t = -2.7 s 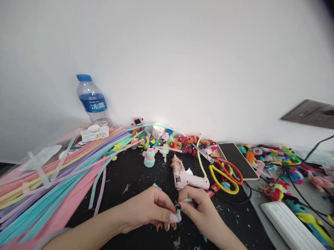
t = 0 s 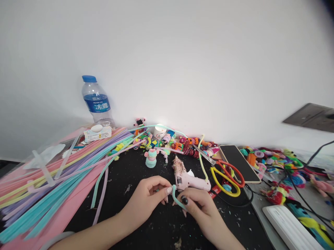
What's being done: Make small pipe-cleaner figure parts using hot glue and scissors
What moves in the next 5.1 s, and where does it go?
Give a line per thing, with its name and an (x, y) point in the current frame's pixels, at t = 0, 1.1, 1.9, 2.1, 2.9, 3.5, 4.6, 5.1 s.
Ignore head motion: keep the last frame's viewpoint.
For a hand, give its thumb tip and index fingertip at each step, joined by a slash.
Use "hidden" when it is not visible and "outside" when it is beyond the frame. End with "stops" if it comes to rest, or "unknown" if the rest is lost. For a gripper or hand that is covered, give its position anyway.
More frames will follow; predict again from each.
mint pipe cleaner with pink tip: (176, 199) (180, 196) (182, 164) (176, 159) (167, 155) (168, 155) (167, 155) (172, 161)
pink hot glue gun: (188, 180) (188, 180) (188, 180) (187, 180) (194, 180) (194, 184) (193, 183) (185, 178)
left hand: (172, 188)/(174, 192) (171, 188)/(174, 189) (170, 181)/(171, 182) (167, 175)/(168, 174) (164, 174)/(163, 171) (166, 175)/(163, 172) (164, 173)/(162, 171) (168, 180)/(165, 175)
right hand: (183, 196)/(177, 208) (190, 199)/(180, 200) (210, 174)/(204, 166) (202, 184)/(200, 164) (193, 184)/(191, 178) (189, 189)/(190, 188) (189, 189)/(190, 188) (194, 187)/(189, 170)

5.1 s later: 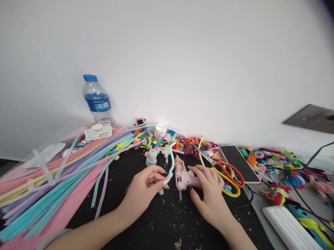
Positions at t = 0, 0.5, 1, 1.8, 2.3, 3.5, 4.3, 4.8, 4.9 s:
mint pipe cleaner with pink tip: (172, 161) (195, 189) (195, 199) (195, 197) (195, 202) (195, 199) (193, 195) stops
left hand: (168, 180)/(165, 175) (173, 199)/(178, 196) (173, 187)/(174, 187) (174, 188)/(175, 186) (176, 192)/(177, 186) (177, 194)/(176, 192) (176, 197)/(175, 195) (176, 191)/(177, 195) (176, 191)/(177, 194)
right hand: (194, 187)/(190, 170) (186, 191)/(185, 194) (184, 195)/(177, 195) (184, 194)/(182, 194) (183, 193)/(183, 202) (180, 193)/(178, 200) (181, 196)/(178, 203) stops

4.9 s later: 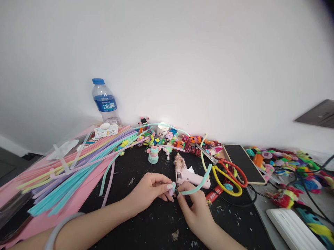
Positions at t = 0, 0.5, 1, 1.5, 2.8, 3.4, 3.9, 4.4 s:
mint pipe cleaner with pink tip: (190, 192) (192, 197) (194, 200) (194, 197) (197, 195) (192, 187) (195, 200) (194, 203)
left hand: (175, 185)/(176, 189) (174, 186)/(175, 190) (175, 187)/(176, 190) (174, 184)/(176, 181) (174, 198)/(179, 186) (169, 197)/(168, 203) (170, 195)/(173, 201) (169, 197)/(171, 205)
right hand: (178, 192)/(175, 199) (177, 192)/(176, 201) (180, 195)/(177, 207) (180, 192)/(176, 198) (181, 192)/(182, 203) (181, 198)/(186, 211) (181, 196)/(183, 210) (180, 198)/(182, 212)

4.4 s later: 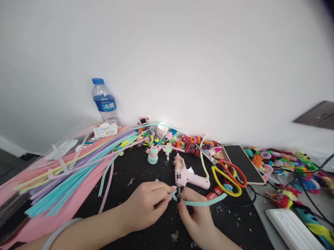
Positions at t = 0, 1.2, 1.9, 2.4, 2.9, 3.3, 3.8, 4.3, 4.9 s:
left hand: (169, 197)/(171, 206) (174, 189)/(171, 196) (172, 191)/(162, 191) (174, 192)/(165, 180) (175, 192)/(168, 181) (174, 187)/(173, 176) (174, 193)/(176, 185) (175, 191)/(174, 193) (175, 204)/(172, 205)
right hand: (180, 199)/(182, 212) (182, 193)/(181, 204) (181, 194)/(179, 203) (182, 192)/(181, 204) (182, 194)/(180, 206) (181, 191)/(177, 203) (180, 195)/(173, 203) (179, 194)/(171, 200) (174, 198)/(175, 208)

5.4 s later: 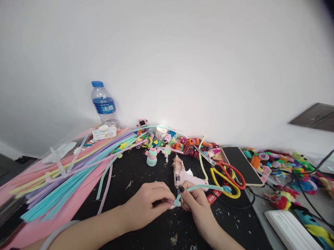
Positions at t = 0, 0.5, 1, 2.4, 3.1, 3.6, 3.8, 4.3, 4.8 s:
mint pipe cleaner with pink tip: (192, 188) (193, 191) (188, 221) (192, 204) (192, 207) (194, 202) (194, 202) (189, 212) (192, 206)
left hand: (173, 204)/(178, 207) (173, 201)/(171, 206) (168, 207)/(164, 214) (175, 201)/(173, 205) (176, 196)/(168, 205) (173, 186)/(173, 196) (174, 190)/(174, 198) (168, 199)/(164, 208) (171, 184)/(172, 201)
right hand: (181, 187)/(183, 197) (180, 189)/(180, 198) (176, 204)/(171, 210) (181, 194)/(179, 206) (179, 197)/(178, 211) (182, 191)/(179, 205) (181, 191)/(179, 205) (175, 198)/(177, 214) (178, 193)/(176, 208)

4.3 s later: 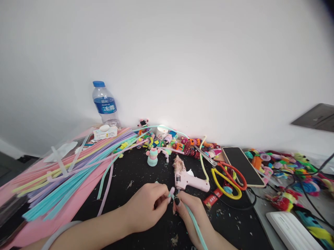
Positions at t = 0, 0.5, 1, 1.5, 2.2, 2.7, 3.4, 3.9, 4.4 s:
mint pipe cleaner with pink tip: (190, 213) (193, 206) (191, 209) (196, 205) (188, 220) (188, 219) (194, 210) (194, 212) (193, 209)
left hand: (169, 200)/(165, 208) (172, 185)/(173, 201) (176, 195)/(169, 205) (176, 196)/(172, 202) (169, 205)/(160, 211) (167, 210)/(161, 217) (178, 201)/(171, 208) (177, 204)/(169, 209) (175, 191)/(177, 210)
right hand: (176, 199)/(178, 215) (179, 193)/(176, 208) (177, 197)/(178, 213) (182, 191)/(181, 208) (175, 204)/(177, 218) (175, 205)/(179, 220) (181, 196)/(181, 214) (180, 199)/(183, 217) (182, 199)/(179, 215)

